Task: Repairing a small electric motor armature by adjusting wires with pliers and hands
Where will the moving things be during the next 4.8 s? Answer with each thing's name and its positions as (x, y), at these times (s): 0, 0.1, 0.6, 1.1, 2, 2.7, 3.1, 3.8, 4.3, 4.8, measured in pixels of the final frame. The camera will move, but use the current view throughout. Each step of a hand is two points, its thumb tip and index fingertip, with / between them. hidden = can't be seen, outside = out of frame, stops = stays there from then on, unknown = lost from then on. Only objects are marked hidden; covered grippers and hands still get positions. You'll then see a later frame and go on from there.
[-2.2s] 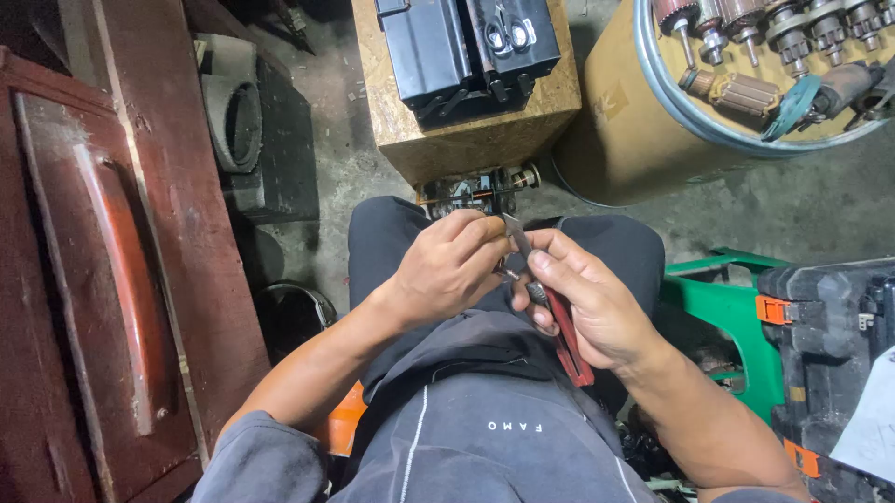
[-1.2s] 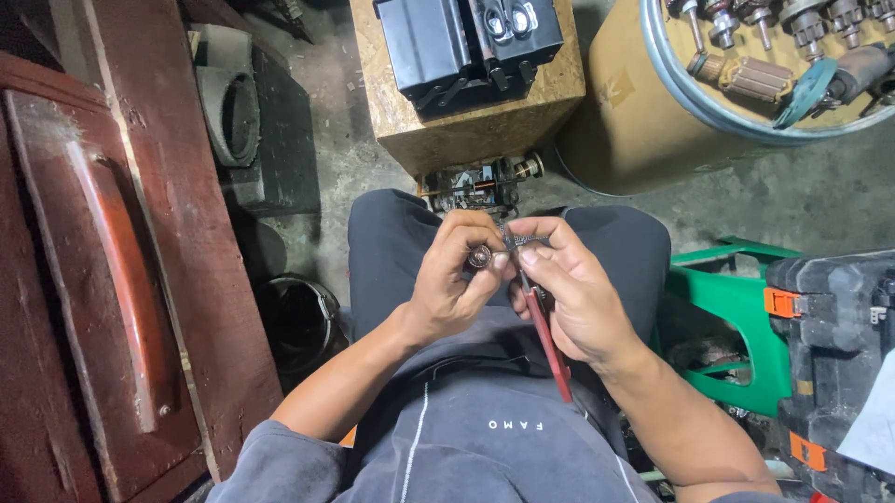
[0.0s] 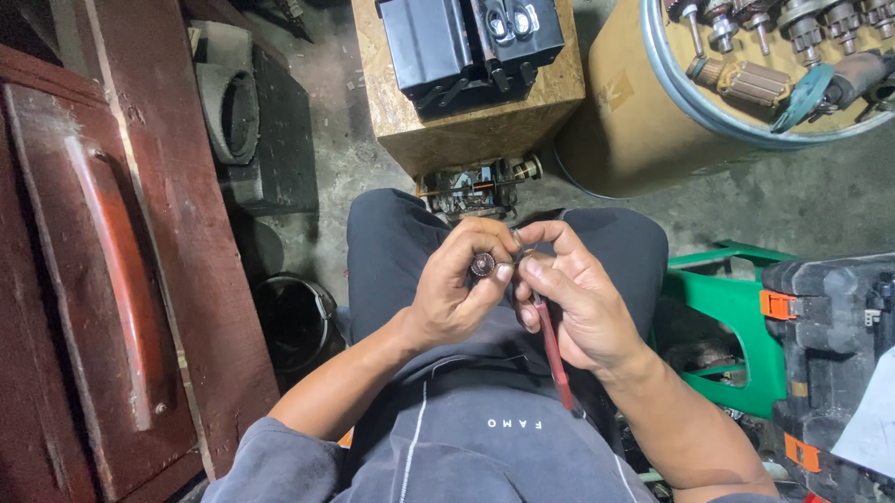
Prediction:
red utility knife: (547, 327) (548, 327) (542, 323) (548, 331) (539, 306) (523, 290) (519, 291) (522, 289) (534, 297) (533, 295)
left hand: (507, 265)/(508, 262) (507, 264)/(506, 261) (508, 266)/(508, 261) (509, 267)/(509, 262) (499, 246)/(499, 246) (502, 257)/(506, 255) (505, 264)/(511, 264) (504, 267)/(504, 264) (504, 269)/(507, 265) (509, 268)/(512, 263)
right hand: (528, 263)/(524, 238) (533, 263)/(526, 237) (517, 269)/(521, 237) (529, 264)/(522, 242) (537, 283)/(533, 267) (521, 297)/(514, 253) (519, 300)/(514, 258) (520, 297)/(511, 261) (531, 292)/(513, 259) (529, 295)/(516, 257)

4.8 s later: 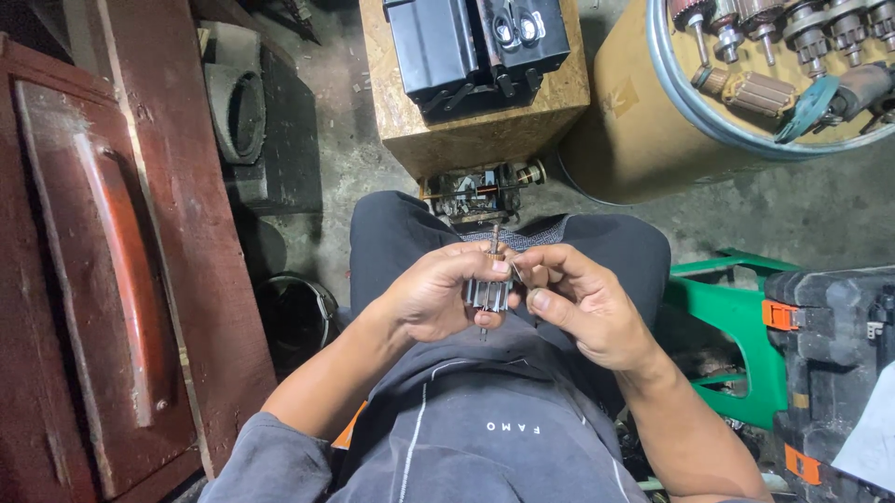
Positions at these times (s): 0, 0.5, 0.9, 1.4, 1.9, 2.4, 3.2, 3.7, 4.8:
small motor armature with copper windings: (489, 284) (488, 283) (470, 266) (450, 244) (452, 248) (447, 260) (450, 285) (456, 277) (469, 269)
red utility knife: (537, 298) (553, 313) (575, 276) (500, 106) (506, 88) (419, 75) stops
left hand: (513, 270)/(516, 265) (510, 267)/(509, 267) (488, 247)/(488, 247) (469, 242)/(467, 243) (465, 233)/(471, 232) (460, 243)/(464, 244) (479, 308)/(468, 257) (465, 286)/(469, 242) (462, 283)/(476, 239)
right hand: (532, 297)/(520, 260) (544, 289)/(523, 259) (591, 243)/(568, 219) (488, 43)/(495, 47) (493, 46)/(513, 36) (493, 163)/(482, 162) (485, 277)/(485, 276) (487, 268)/(485, 265) (494, 265)/(492, 264)

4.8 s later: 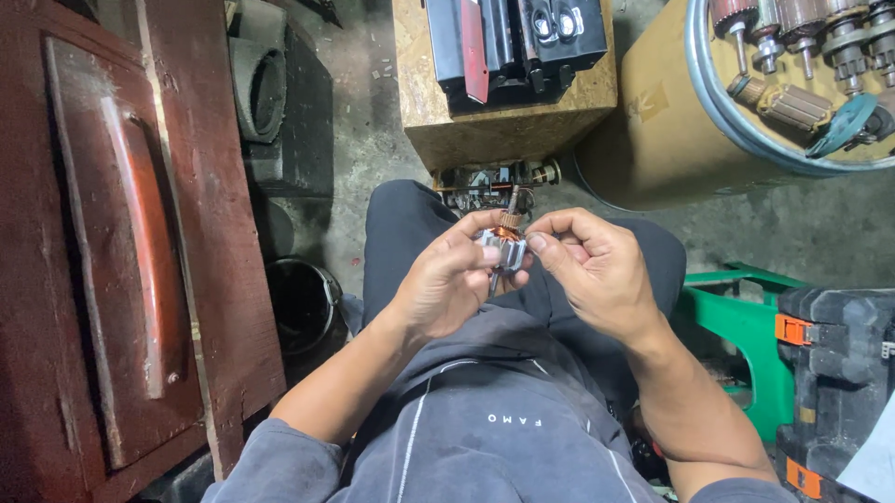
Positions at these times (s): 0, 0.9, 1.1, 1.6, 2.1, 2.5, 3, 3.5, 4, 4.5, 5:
left hand: (499, 257)/(514, 215) (508, 251)/(523, 224) (510, 247)/(524, 225) (512, 251)/(525, 232) (516, 253)/(521, 233) (519, 255)/(521, 237) (509, 251)/(520, 248) (508, 251)/(521, 247) (513, 250)/(522, 236) (513, 258)/(519, 242) (517, 264)/(518, 244)
right hand: (534, 241)/(531, 240) (533, 239)/(528, 234) (545, 236)/(538, 230) (548, 234)/(544, 230) (547, 232)/(545, 229) (550, 228)/(547, 226) (550, 224)/(547, 222) (551, 223)/(548, 223) (551, 226)/(549, 226) (551, 218)/(549, 221) (542, 219)/(541, 220)

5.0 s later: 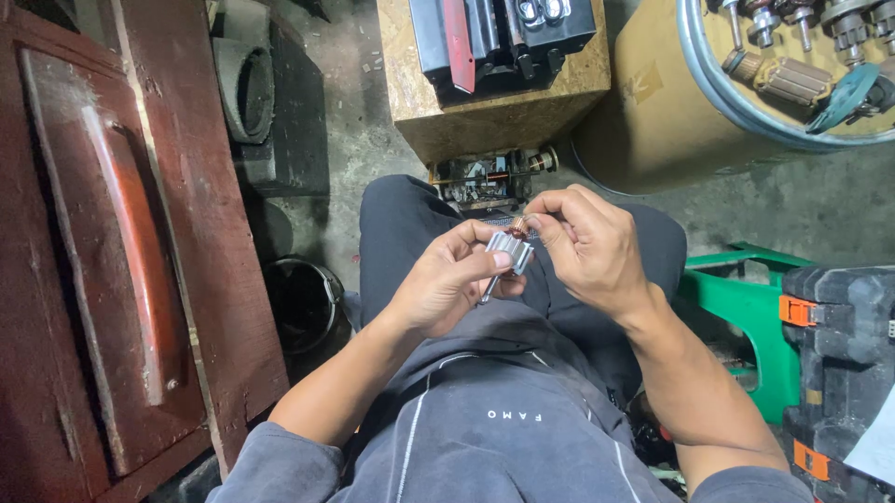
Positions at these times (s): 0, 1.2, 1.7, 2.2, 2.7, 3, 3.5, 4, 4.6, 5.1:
left hand: (509, 258)/(510, 238) (514, 259)/(496, 215) (496, 249)/(500, 228) (503, 249)/(506, 226) (507, 256)/(509, 232) (520, 264)/(509, 225) (514, 258)/(494, 215) (499, 243)/(503, 214) (498, 239)/(506, 224) (502, 248)/(495, 213)
right hand: (532, 212)/(531, 213) (541, 229)/(514, 224) (550, 228)/(528, 230) (540, 222)/(537, 216) (534, 215)/(537, 216) (528, 221)/(527, 223) (543, 233)/(516, 225) (546, 226)/(525, 223) (550, 219)/(534, 214) (544, 226)/(527, 220)

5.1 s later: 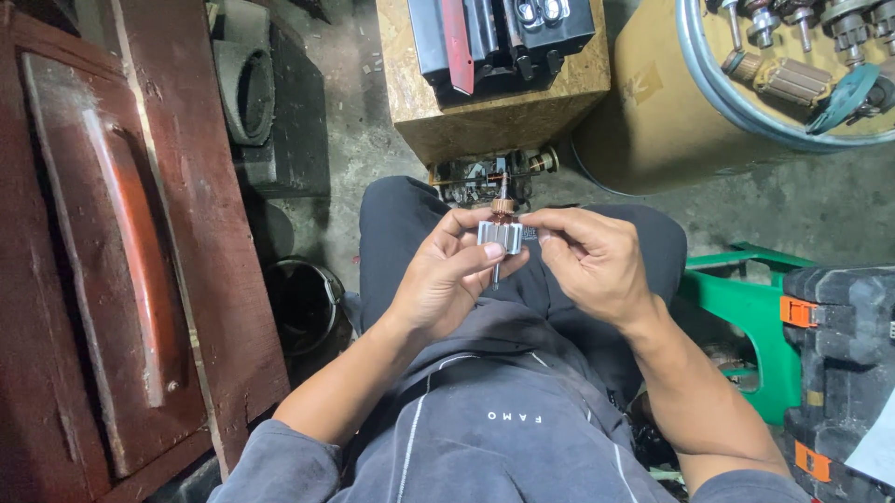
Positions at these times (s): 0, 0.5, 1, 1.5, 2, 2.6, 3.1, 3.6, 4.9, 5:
small motor armature with copper windings: (501, 235) (498, 236) (497, 246) (497, 243) (497, 242) (501, 255) (498, 254) (493, 253) (481, 250) (484, 253)
left hand: (500, 248)/(493, 213) (495, 249)/(488, 217) (491, 253)/(497, 218) (484, 244)/(504, 225) (486, 245)/(494, 231) (497, 264)/(509, 226) (494, 264)/(506, 225) (494, 272)/(503, 212) stops
right hand: (542, 226)/(525, 221) (543, 231)/(515, 221) (555, 214)/(547, 187) (543, 194)/(536, 180) (532, 203)/(532, 164) (537, 182)/(531, 177) (544, 181)/(537, 180) (561, 200)/(555, 185) (563, 209)/(564, 208) (570, 202)/(569, 201)

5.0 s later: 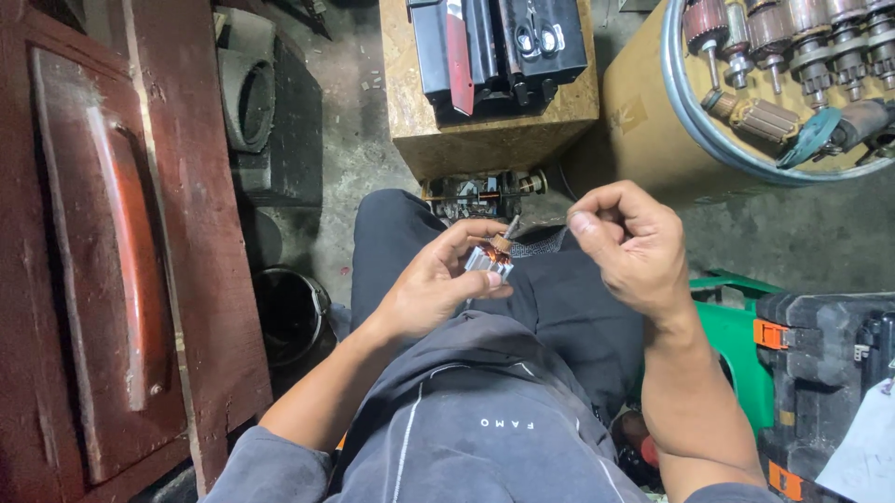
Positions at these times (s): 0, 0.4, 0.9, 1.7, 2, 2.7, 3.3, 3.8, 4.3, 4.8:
left hand: (499, 280)/(506, 229) (498, 290)/(511, 239) (486, 272)/(497, 223) (489, 270)/(509, 231) (497, 272)/(517, 233) (481, 264)/(502, 225) (488, 262)/(507, 228) (486, 262)/(507, 227) (483, 281)/(500, 240) (502, 247)/(504, 237)
right hand: (574, 218)/(573, 217) (612, 179)/(606, 184) (640, 172)/(633, 176) (525, 221)/(533, 231) (546, 217)/(554, 225) (564, 225)/(560, 217) (519, 243)/(522, 233) (546, 223)/(541, 217) (562, 225)/(561, 222) (550, 239)/(546, 234)

